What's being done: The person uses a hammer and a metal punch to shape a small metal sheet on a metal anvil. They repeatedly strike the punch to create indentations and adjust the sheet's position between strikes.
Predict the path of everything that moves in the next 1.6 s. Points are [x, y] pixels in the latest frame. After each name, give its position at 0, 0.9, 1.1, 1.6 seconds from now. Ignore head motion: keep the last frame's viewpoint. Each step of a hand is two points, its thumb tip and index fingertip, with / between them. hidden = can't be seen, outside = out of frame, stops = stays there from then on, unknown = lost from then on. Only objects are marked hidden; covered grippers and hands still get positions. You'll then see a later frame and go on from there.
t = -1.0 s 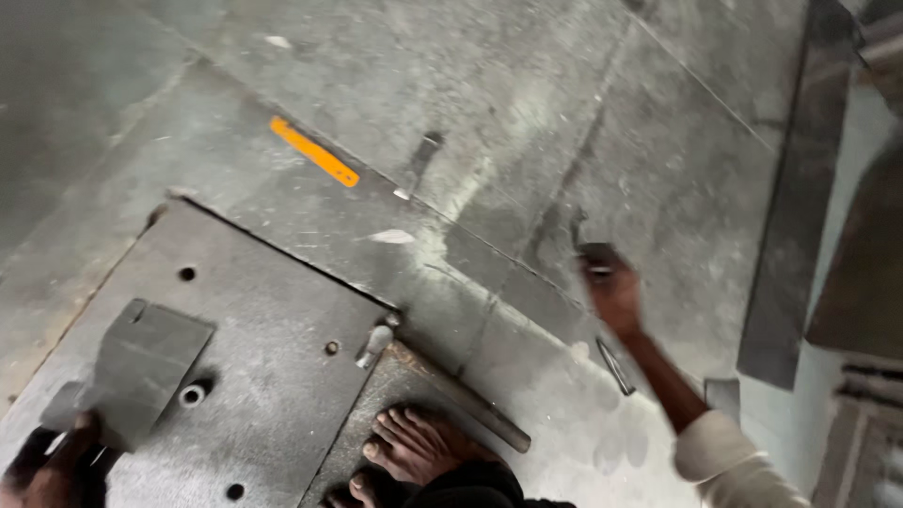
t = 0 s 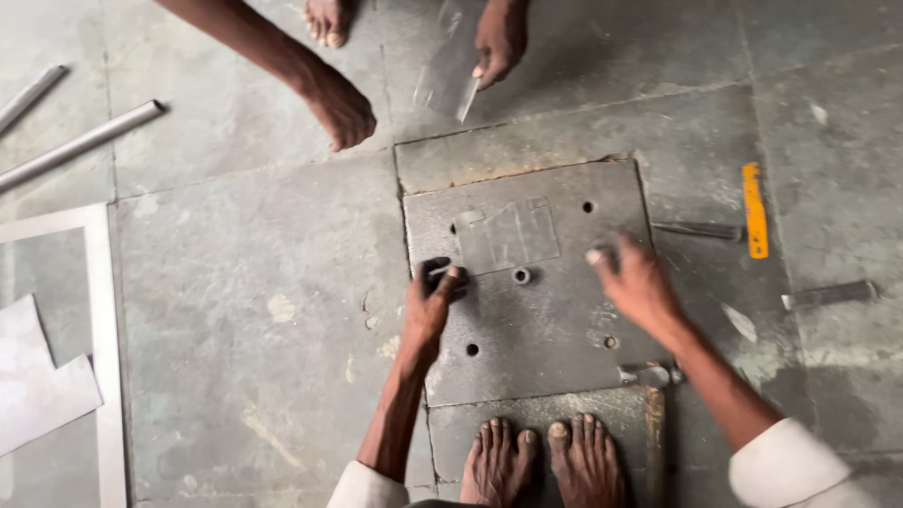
small notched metal sheet: [505, 236] [549, 249] [554, 251] [559, 243]
small dark metal block: [610, 257] [597, 279] [600, 280] [619, 276]
left hand: [455, 270]/[449, 261] [495, 272]/[503, 273] [505, 270]/[504, 280] [505, 261]/[503, 264]
right hand: [602, 262]/[607, 239] [595, 251]/[592, 251] [602, 260]/[596, 259] [622, 261]/[618, 260]

